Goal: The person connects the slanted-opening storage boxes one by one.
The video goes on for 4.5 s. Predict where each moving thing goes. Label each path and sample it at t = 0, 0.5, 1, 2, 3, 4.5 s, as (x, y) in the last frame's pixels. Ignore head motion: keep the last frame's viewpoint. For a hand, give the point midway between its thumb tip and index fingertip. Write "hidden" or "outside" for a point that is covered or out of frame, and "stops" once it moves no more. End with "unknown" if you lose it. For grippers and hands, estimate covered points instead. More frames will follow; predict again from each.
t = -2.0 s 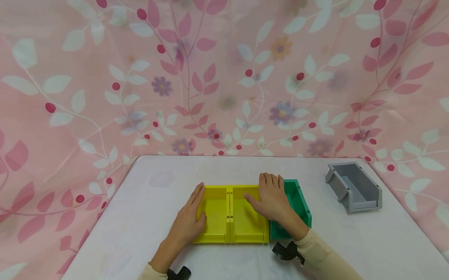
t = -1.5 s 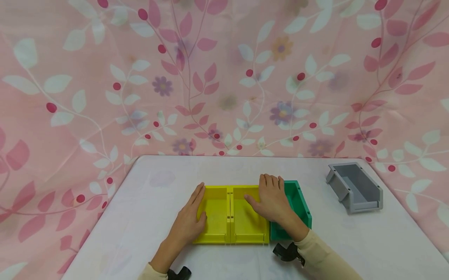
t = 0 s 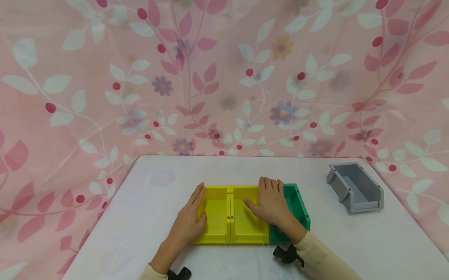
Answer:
green storage box: (287, 213) (286, 214) (286, 214) (286, 214) (280, 214) (274, 214)
yellow storage box: (249, 215) (249, 215) (249, 215) (249, 215) (243, 215) (237, 214)
yellow storage box: (213, 215) (213, 215) (213, 215) (213, 215) (207, 215) (201, 214)
left hand: (203, 200) (203, 199) (203, 200) (203, 200) (197, 199) (192, 199)
right hand: (252, 190) (252, 191) (250, 189) (274, 175) (331, 163) unknown

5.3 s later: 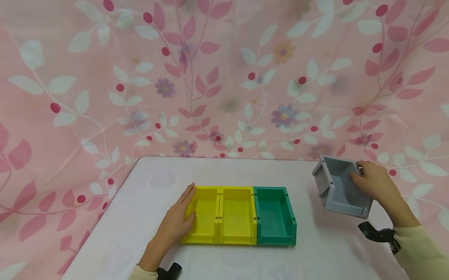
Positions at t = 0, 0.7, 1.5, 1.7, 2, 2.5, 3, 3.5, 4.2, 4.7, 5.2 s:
gray storage box: (344, 186) (338, 194) (326, 206) (324, 208) (322, 211) (320, 211) (318, 208) stops
right hand: (355, 171) (347, 176) (334, 189) (332, 192) (330, 195) (329, 195) (326, 194) (326, 192) (326, 195) (323, 194) (284, 181)

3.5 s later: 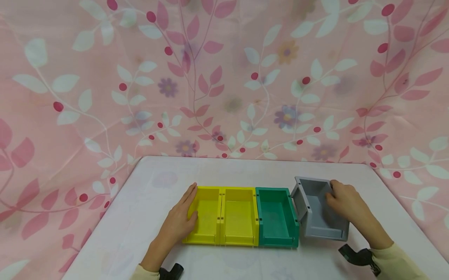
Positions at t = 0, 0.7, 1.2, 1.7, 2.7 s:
right hand: (329, 194) (329, 197) (326, 196) (286, 182) (277, 190)

